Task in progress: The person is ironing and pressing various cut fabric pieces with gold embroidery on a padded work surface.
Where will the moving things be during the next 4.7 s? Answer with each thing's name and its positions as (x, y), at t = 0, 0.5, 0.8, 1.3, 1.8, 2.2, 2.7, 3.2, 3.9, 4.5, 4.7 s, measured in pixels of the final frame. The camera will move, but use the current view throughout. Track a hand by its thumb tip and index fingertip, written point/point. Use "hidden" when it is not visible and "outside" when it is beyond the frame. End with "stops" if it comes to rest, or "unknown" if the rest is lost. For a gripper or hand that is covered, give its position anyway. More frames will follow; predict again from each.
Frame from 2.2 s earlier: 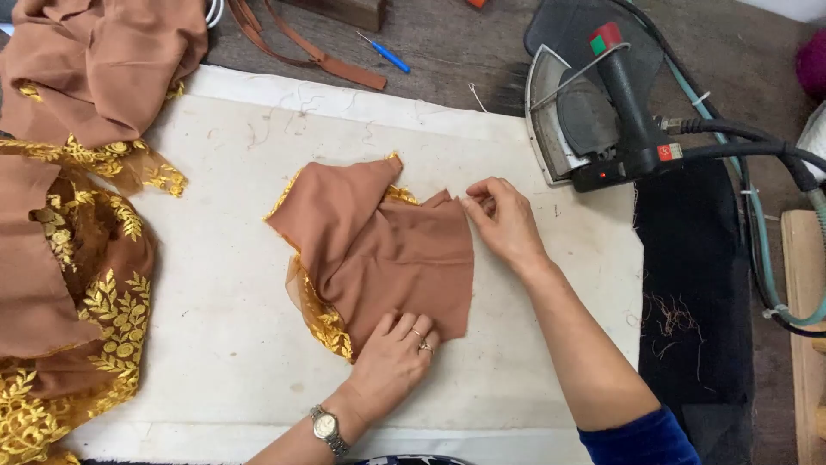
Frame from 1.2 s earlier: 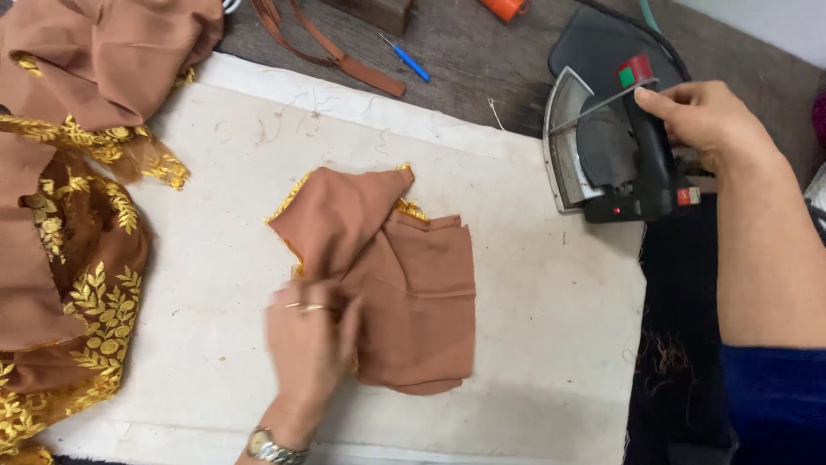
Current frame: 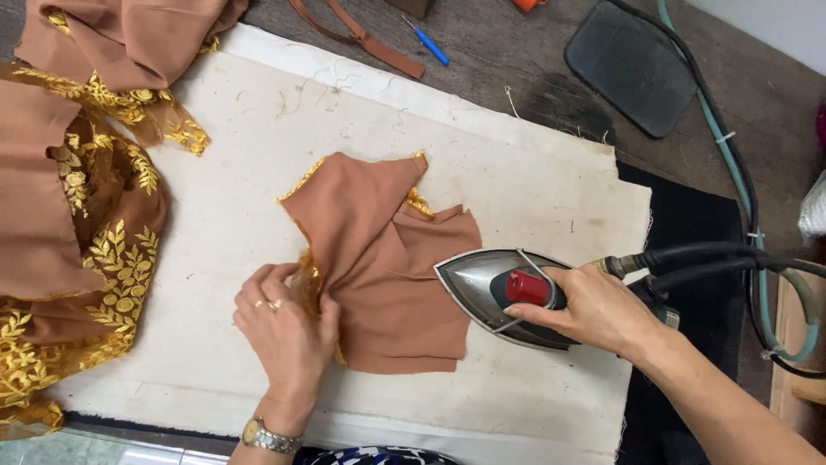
brown fabric bodice piece with gold embroidery: (381, 262) (379, 259) (377, 257) (375, 259) (378, 264) (360, 262) (374, 270) (345, 221) (281, 232) (338, 252) (347, 252)
steam iron with black handle and red switch: (536, 300) (576, 307) (563, 325) (539, 308) (510, 302) (459, 287) (565, 274) (602, 222) stops
left hand: (324, 301)/(289, 270) (439, 299)/(436, 264) (434, 311)/(450, 241) (421, 307)/(438, 240) (383, 330)/(367, 238) (368, 357)/(332, 261) (341, 374)/(331, 316) (265, 194)/(266, 189) (140, 175)/(139, 173) (319, 275)/(308, 244) (315, 251)/(318, 254)
right hand: (510, 312)/(536, 308) (562, 302)/(576, 307) (551, 328)/(572, 334) (520, 319)/(550, 324) (488, 316)/(529, 319) (429, 298)/(473, 298) (534, 251)/(572, 271) (522, 201)/(530, 191) (377, 251)/(369, 249) (416, 269)/(414, 246) (415, 254)/(412, 248)

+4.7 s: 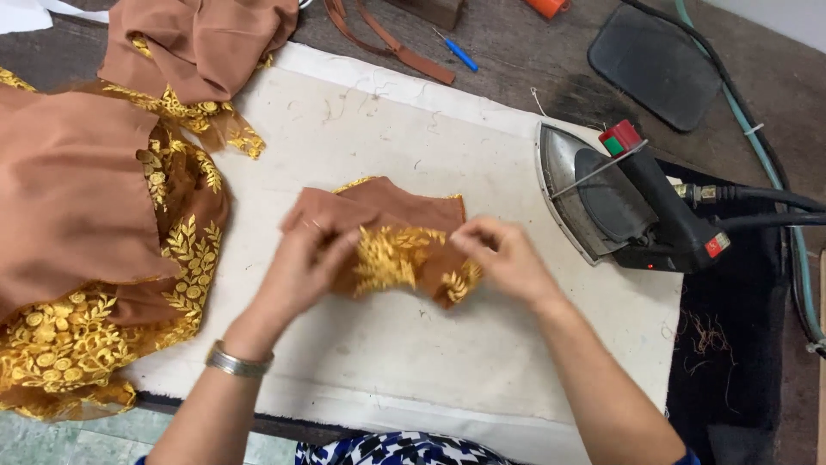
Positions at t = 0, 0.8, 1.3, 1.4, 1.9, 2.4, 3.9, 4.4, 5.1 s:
brown fabric bodice piece with gold embroidery: (387, 243) (370, 248) (446, 218) (445, 186) (395, 232) (382, 243) (382, 245) (366, 246) (366, 240)
steam iron with black handle and red switch: (622, 204) (622, 204) (622, 204) (622, 204) (622, 204) (622, 204) (622, 204) (613, 198) (562, 287)
left hand: (359, 242)/(361, 245) (358, 196)/(373, 222) (377, 240)/(371, 214) (363, 190)/(357, 164) (393, 278)/(391, 279) (464, 257)/(469, 248) (475, 310)/(487, 298) (464, 213)/(455, 187) (468, 203)/(468, 194)
right hand: (451, 243)/(447, 239) (382, 300)/(367, 243) (563, 125)/(545, 125) (600, 108)/(585, 103) (532, 311)/(515, 297) (514, 289)/(501, 281) (632, 241)/(628, 243) (601, 150)/(623, 182) (537, 301)/(565, 305)

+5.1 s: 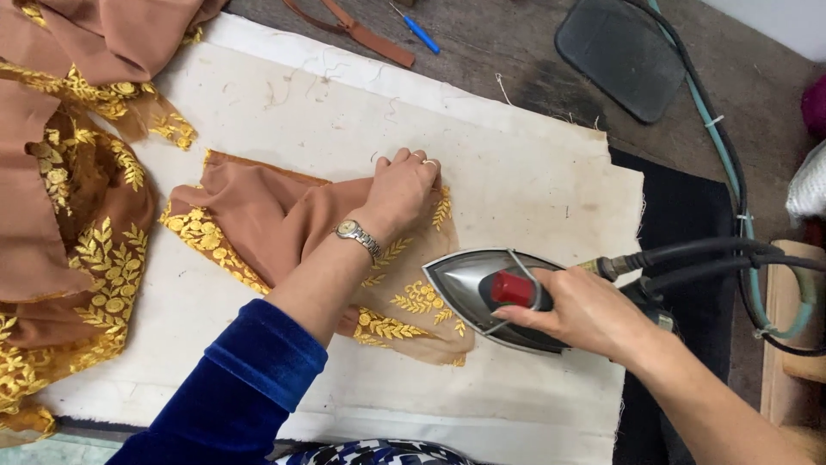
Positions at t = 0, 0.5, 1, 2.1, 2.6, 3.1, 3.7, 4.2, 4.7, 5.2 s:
brown fabric bodice piece with gold embroidery: (323, 239) (321, 235) (332, 246) (342, 257) (340, 282) (319, 275) (100, 336) (43, 305) hidden (56, 409)
steam iron with black handle and red switch: (527, 300) (581, 317) (443, 274) (566, 218) (578, 189) (587, 152) stops
left hand: (433, 198)/(433, 189) (452, 194)/(447, 166) (331, 159)/(325, 150) (310, 231)/(289, 234) (283, 217)/(269, 224) (297, 181)/(296, 167) (176, 167)/(180, 159) unknown
right hand: (502, 311)/(530, 313) (572, 314)/(592, 318) (416, 310)/(457, 285) (549, 174)/(590, 202) (563, 117)/(601, 140) (366, 272)/(364, 241) (333, 246)/(337, 219) (367, 233)/(352, 224) (526, 198)/(532, 178) (667, 322)/(673, 305)

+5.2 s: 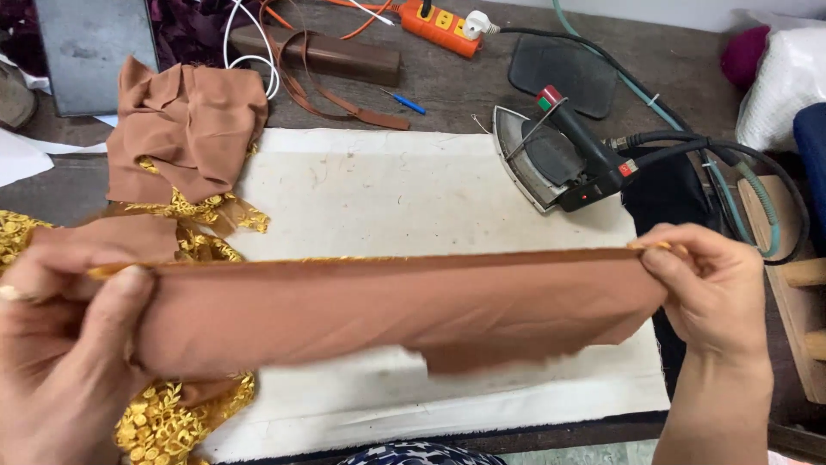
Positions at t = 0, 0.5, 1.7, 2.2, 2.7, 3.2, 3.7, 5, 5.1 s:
brown fabric bodice piece with gold embroidery: (394, 307) (416, 304) (422, 294) stops
steam iron with black handle and red switch: (555, 158) (555, 158) (555, 158) (555, 158) (555, 158) (565, 151) (500, 173) (366, 222) (383, 226)
left hand: (134, 270)/(126, 266) (314, 230)/(308, 236) (441, 261)/(428, 225) (392, 251)/(372, 215) (362, 247)/(342, 212) (361, 240)/(344, 207) (519, 284)/(521, 266) (284, 329)/(275, 320) (283, 334)/(276, 325)
right hand: (643, 253)/(642, 241) (516, 235)/(519, 230) (498, 254)/(511, 224) (486, 264)/(500, 227) (592, 183)/(600, 166) (549, 101)/(554, 126) (478, 163)/(488, 163) (329, 223)/(378, 207) (351, 221)/(392, 216)

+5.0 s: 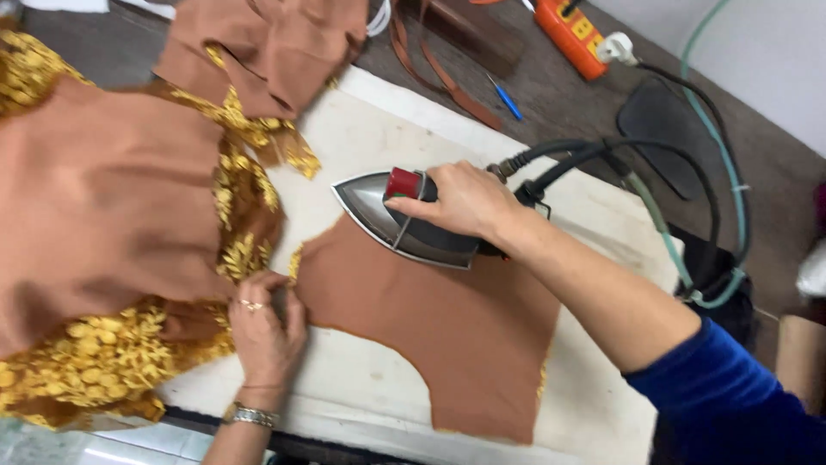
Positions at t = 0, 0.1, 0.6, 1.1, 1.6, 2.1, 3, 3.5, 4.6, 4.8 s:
steam iron with black handle and red switch: (423, 217) (443, 231) (566, 284) (673, 275) (676, 266) (670, 276) (409, 310) (506, 368) (542, 428) (504, 440)
left hand: (288, 294)/(283, 281) (285, 298)/(282, 288) (295, 358)/(294, 353) (316, 380)/(311, 367) (566, 301)/(570, 287) (427, 356)/(436, 340) (294, 323)/(294, 311) (299, 324)/(299, 313) outside/(464, 453) outside
right hand: (388, 204)/(444, 206) (415, 213)/(460, 225) (557, 297)/(581, 277) (666, 234)/(700, 266) (672, 223)/(705, 261) (662, 240)/(703, 280) (372, 304)/(423, 302) (497, 405)/(530, 378) (528, 424)/(566, 433) (480, 446)/(518, 443)

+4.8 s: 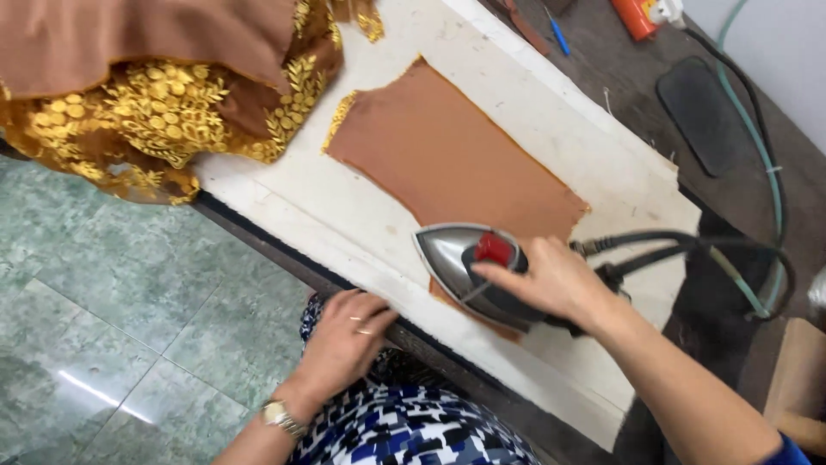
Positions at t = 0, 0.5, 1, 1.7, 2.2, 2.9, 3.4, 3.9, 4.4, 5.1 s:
brown fabric bodice piece with gold embroidery: (458, 181) (458, 181) (458, 190) (434, 163) (422, 153) (425, 126) (436, 122) stops
steam iron with black handle and red switch: (497, 278) (533, 366) (524, 298) (511, 194) (497, 185) (392, 121) (384, 123) (357, 115) (429, 175) (395, 83)
left hand: (383, 329)/(395, 309) (304, 167)/(310, 162) (359, 120)/(343, 119) (358, 94)/(342, 97) (349, 99)/(340, 93) (332, 102)/(333, 92) (323, 127)/(317, 104) (271, 102)/(274, 89) (282, 102)/(285, 98) (305, 128)/(299, 117)
right hand: (475, 267)/(510, 282) (519, 387)/(544, 375) unknown

